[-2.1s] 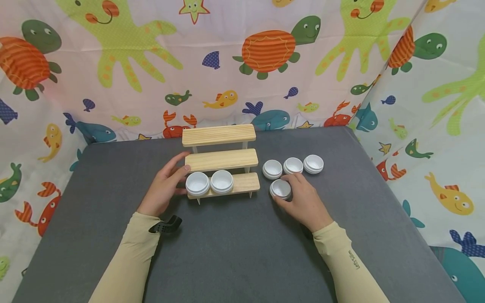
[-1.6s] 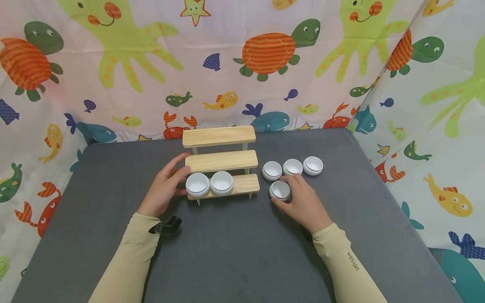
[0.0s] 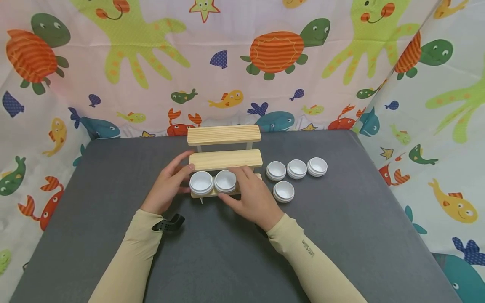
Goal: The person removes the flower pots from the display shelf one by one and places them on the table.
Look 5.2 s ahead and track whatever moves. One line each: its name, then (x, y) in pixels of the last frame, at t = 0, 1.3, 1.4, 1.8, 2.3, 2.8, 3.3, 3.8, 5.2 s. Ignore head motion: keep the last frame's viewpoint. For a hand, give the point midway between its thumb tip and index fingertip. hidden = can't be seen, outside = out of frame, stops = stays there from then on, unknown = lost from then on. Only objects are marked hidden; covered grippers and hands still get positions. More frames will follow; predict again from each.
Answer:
small white flower pot: (225, 181) (235, 181) (240, 181) (261, 180) (286, 181) (304, 183) (307, 185) (306, 186) (306, 189)
right hand: (226, 182) (237, 181) (241, 181) (262, 181) (287, 180) (305, 183) (308, 184) (308, 185) (306, 188)

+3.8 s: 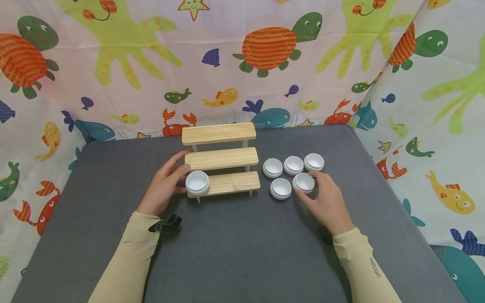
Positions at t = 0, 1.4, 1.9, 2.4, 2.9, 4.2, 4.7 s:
right hand: (305, 182) (304, 184) (306, 182) (271, 170) (229, 175) (198, 183) (198, 183)

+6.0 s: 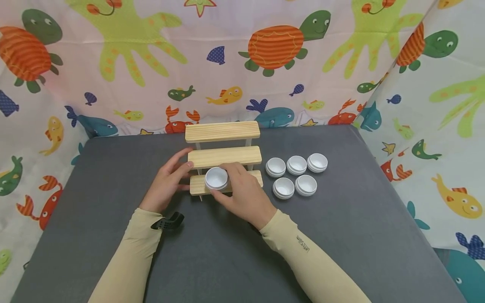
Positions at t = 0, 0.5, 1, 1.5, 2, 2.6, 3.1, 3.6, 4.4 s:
small white flower pot: (216, 178) (242, 177) (272, 173) (301, 171) (323, 172) (329, 175) (329, 177) (327, 178) (327, 181)
right hand: (218, 180) (243, 177) (274, 174) (302, 173) (324, 173) (329, 175) (329, 177) (328, 179) (328, 181)

